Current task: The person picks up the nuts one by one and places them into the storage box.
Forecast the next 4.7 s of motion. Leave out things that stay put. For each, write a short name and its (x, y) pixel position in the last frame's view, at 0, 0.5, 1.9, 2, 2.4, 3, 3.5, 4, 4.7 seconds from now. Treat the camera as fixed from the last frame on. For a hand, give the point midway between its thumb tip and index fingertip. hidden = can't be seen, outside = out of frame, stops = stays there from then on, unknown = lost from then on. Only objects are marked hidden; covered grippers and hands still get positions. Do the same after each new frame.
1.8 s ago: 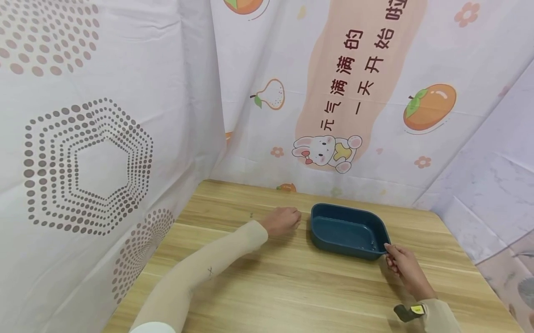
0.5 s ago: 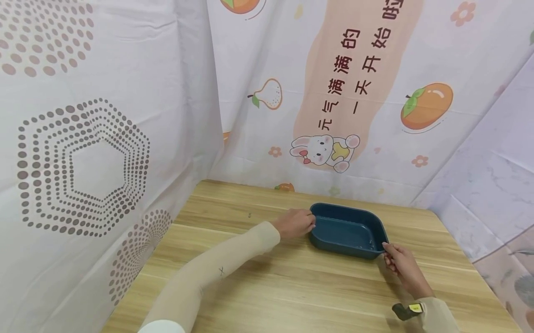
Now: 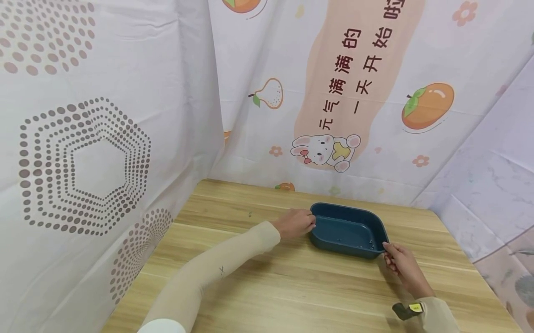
left hand: (313, 228) (308, 226) (253, 222) (251, 222) (246, 224) (247, 224) (246, 220) stops

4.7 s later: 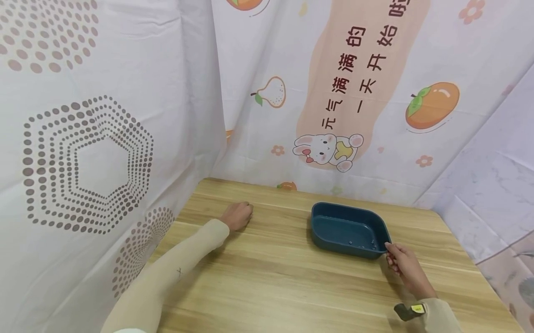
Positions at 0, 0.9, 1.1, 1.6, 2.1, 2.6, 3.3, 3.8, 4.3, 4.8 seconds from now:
left hand: (248, 218) (249, 216) (248, 216) (243, 217) (244, 217) (247, 215) (255, 215) (262, 216) (270, 214) (283, 214)

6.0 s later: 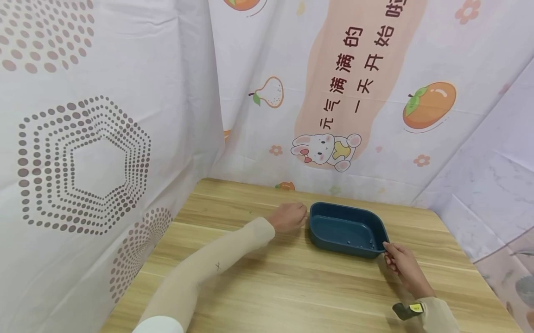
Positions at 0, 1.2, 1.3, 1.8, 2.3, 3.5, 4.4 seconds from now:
left hand: (304, 218) (312, 224) (312, 224) (310, 222) (290, 218) (246, 211) (244, 215)

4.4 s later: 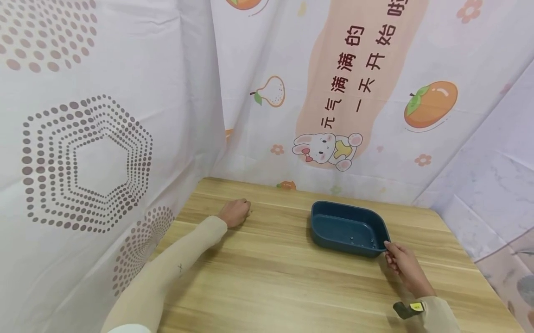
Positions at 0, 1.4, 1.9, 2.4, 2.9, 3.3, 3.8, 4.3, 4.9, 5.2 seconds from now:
left hand: (245, 214) (247, 213) (246, 214) (246, 213) (248, 211) (252, 212) (257, 213) (265, 212) (278, 212) (283, 213)

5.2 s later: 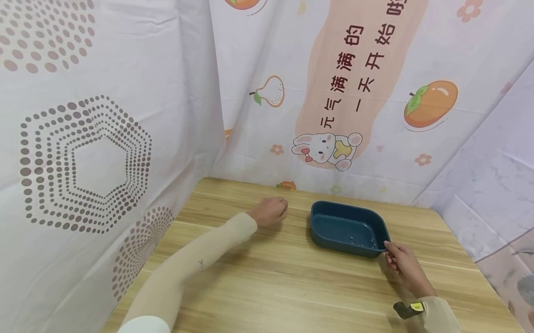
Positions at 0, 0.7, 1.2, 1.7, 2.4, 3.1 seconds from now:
left hand: (283, 213) (297, 216) (305, 219) (311, 220) (313, 223) (271, 200)

